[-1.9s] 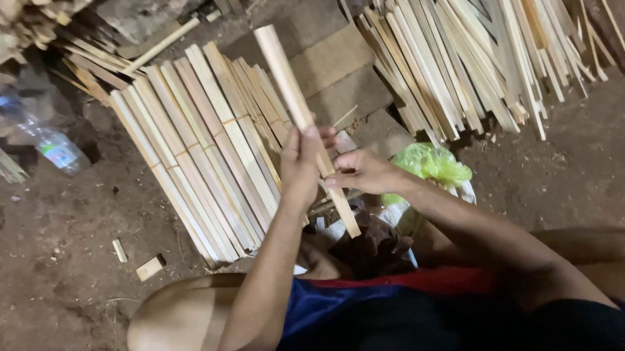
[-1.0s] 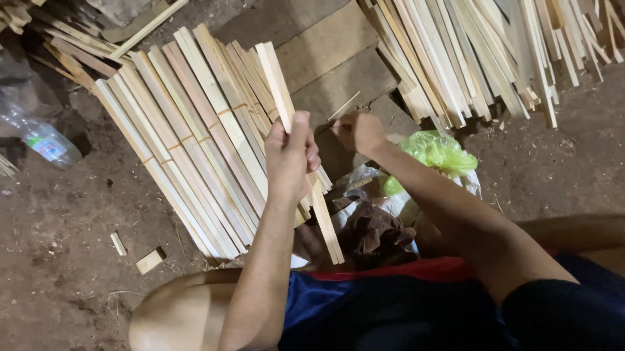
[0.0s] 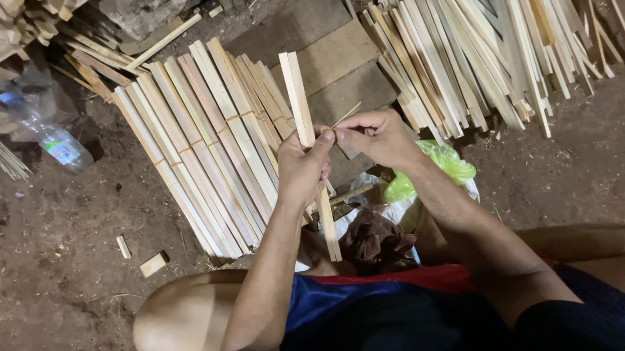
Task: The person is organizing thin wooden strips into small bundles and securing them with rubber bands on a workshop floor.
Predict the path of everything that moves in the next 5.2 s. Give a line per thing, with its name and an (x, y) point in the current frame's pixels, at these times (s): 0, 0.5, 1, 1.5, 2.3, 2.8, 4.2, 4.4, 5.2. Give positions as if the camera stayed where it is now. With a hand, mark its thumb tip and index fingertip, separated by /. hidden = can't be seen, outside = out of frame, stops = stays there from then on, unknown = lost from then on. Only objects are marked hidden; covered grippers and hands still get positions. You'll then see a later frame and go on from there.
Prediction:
bundle of wooden strips: (311, 156) (317, 160) (332, 171) (366, 161) (349, 159) (374, 160) (395, 97) (350, 92) (290, 129)
rubber band: (334, 130) (343, 129) (368, 125) (409, 94) hidden hidden hidden (350, 88) (282, 120)
left hand: (329, 129)/(328, 134) (333, 139)/(332, 139) (344, 159)/(341, 149) (355, 170)/(355, 147) (372, 150)/(362, 168) (377, 173)/(375, 173) (378, 153)/(387, 163) (349, 142)/(364, 152) (314, 151)/(311, 143)
right hand: (336, 139)/(335, 128) (364, 103)/(369, 124) (368, 111)/(375, 132) (399, 114)/(403, 134) (426, 67)/(395, 83) (407, 124)/(387, 94) (399, 65)/(397, 76) (345, 115)/(349, 128) (294, 140)/(283, 129)

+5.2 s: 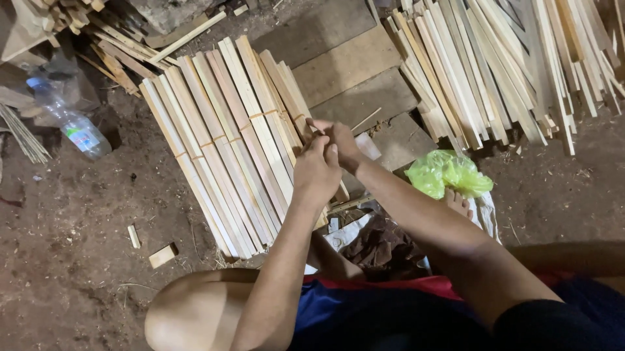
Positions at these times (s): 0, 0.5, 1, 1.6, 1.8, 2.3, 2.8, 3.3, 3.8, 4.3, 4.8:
bundle of wooden strips: (309, 127) (304, 123) (348, 132) (340, 112) (331, 114) (326, 118) stops
bundle of wooden strips: hidden (292, 124) (333, 134) (328, 112) (321, 115) (316, 120) stops
rubber band: (302, 117) (302, 118) (346, 125) (337, 107) (327, 108) (322, 113) stops
clear plastic bag: (377, 194) (377, 194) (377, 194) (377, 194) (377, 194) (377, 194) (377, 194) (377, 194) (387, 193) (435, 148) (473, 116)
clump of rubber bands: hidden hidden hidden hidden hidden hidden hidden hidden hidden (441, 161) (482, 123)
short thin stick: (350, 204) (350, 204) (350, 204) (350, 204) (350, 204) (351, 210) (352, 218) (354, 230) (378, 227) stops
left hand: (334, 150)/(330, 143) (338, 148)/(334, 141) (363, 167)/(357, 150) (353, 166)/(341, 159) (354, 164)/(344, 161) (395, 178)/(384, 176) (389, 206)/(383, 181) (373, 209)/(358, 212) (380, 201)/(375, 192) (419, 156)/(420, 156) (452, 122)/(436, 124)
right hand: (311, 139)/(301, 126) (335, 125)/(334, 136) (398, 136)/(399, 136) (342, 120)/(343, 113) (337, 126)/(335, 121) (414, 98)/(422, 99) (425, 159)/(418, 157) (397, 188)/(392, 185) (392, 195)/(406, 196) (460, 135)/(452, 127) (490, 123)/(496, 123)

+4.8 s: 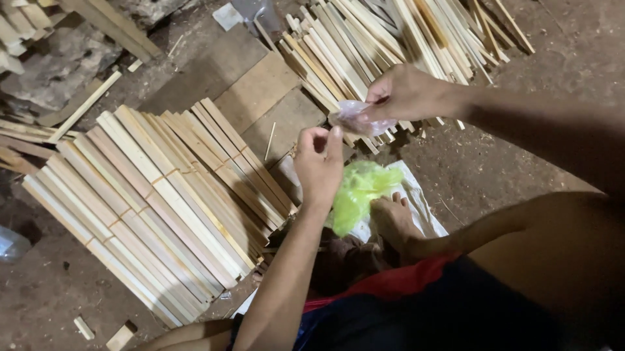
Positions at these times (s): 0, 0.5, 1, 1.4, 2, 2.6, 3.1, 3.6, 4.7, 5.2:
clear plastic bag: (359, 118) (358, 134) (365, 124) (370, 125) (362, 121) (365, 115) (370, 125) (371, 124) (373, 130) (378, 128)
clump of rubber bands: (364, 124) hidden hidden hidden hidden (357, 101) (365, 108) (369, 109) (407, 115) (409, 132)
left hand: (339, 131)/(329, 135) (355, 122)/(357, 132) (363, 119)/(358, 124) (369, 122)/(368, 128) (374, 129)/(371, 131) (351, 92)/(338, 99) (355, 114)/(356, 111) (366, 121)/(362, 120) (360, 127)/(360, 123) (369, 126)/(368, 124)
right hand: (369, 122)/(377, 119) (369, 134)/(362, 136) (375, 131)/(372, 138) (381, 129)/(376, 134) (384, 124)/(378, 126) (368, 128)/(372, 112) (373, 130)/(372, 119) (371, 135)/(369, 121) (405, 125)/(406, 126) (402, 145)/(411, 148)

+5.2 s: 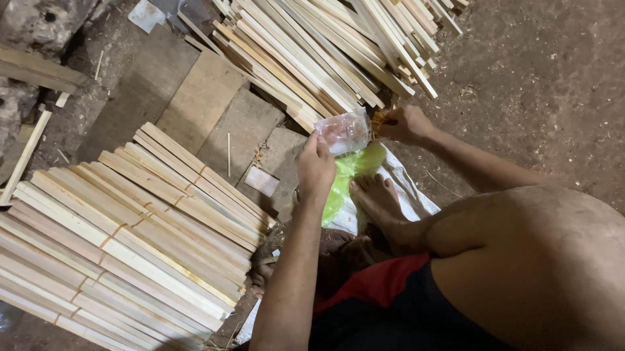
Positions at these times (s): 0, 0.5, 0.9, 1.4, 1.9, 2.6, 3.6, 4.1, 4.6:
clump of rubber bands: (383, 122) (388, 144) (388, 144) (388, 144) (388, 144) hidden (379, 134) (374, 143) (374, 143)
left hand: (329, 142)/(330, 134) (329, 142)/(329, 134) (327, 141)/(329, 132) (328, 140)/(330, 132) (327, 139)/(329, 130) (329, 140)/(332, 131) (317, 141)/(319, 128) (326, 141)/(327, 131) (343, 142)/(348, 132)
right hand: (378, 136)/(389, 136) (366, 134)/(359, 125) (371, 128)/(365, 121) (366, 129)/(365, 126) (374, 131)/(366, 125) (357, 147)/(364, 147) (379, 135)/(380, 128) (370, 133)/(361, 127) (355, 153)/(364, 149)

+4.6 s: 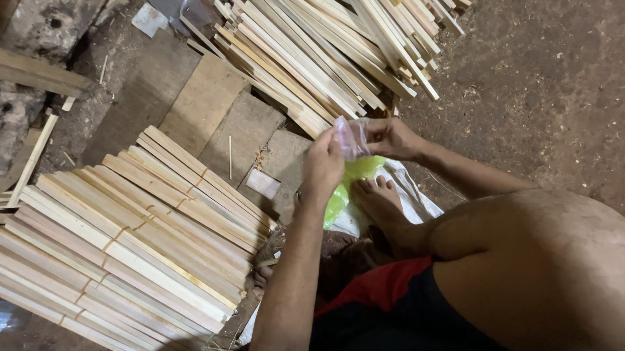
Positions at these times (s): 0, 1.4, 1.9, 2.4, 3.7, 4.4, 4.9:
clear plastic bag: (353, 138) (334, 130) (334, 130) (345, 138) (333, 137) (316, 192) (294, 213)
left hand: (341, 141)/(346, 131) (315, 137)/(318, 127) (318, 139)/(321, 128) (331, 138)/(334, 132) (317, 147)/(322, 138) (299, 184)/(301, 193) (264, 191)/(264, 174)
right hand: (354, 152)/(363, 148) (364, 130)/(365, 129) (366, 136)/(355, 124) (357, 152)/(358, 148) (355, 137)/(361, 139) (375, 92)/(372, 97) (285, 82)/(292, 80)

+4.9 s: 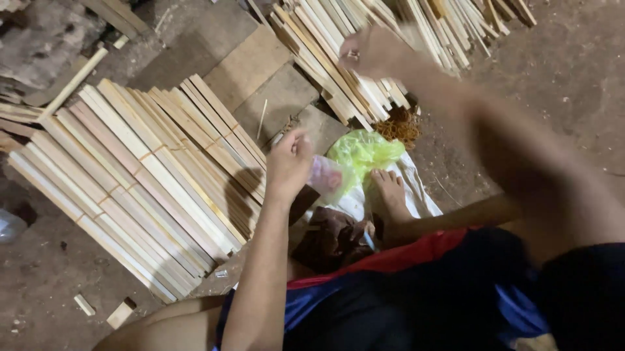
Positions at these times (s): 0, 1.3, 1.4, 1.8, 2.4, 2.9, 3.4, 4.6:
yellowish wooden strip: hidden (299, 69) (272, 87) (256, 116) (258, 116) (240, 112) (302, 118) (301, 134)
pale wooden strip: hidden hidden hidden hidden (325, 73) (249, 106) (308, 122) (307, 131)
left hand: (305, 143)/(306, 131) (296, 140)/(293, 132) (287, 132)/(277, 123) (269, 142)/(271, 140) (276, 142)/(273, 135) (264, 138)/(253, 131) (308, 156)/(307, 143) (305, 143)/(313, 140)
right hand: (344, 60)/(349, 62) (334, 148)/(333, 136) (323, 168)/(318, 155) (328, 98)/(324, 92) (325, 78)/(328, 83) (317, 186)/(318, 180) (306, 91)/(306, 89) (289, 105)/(289, 82)

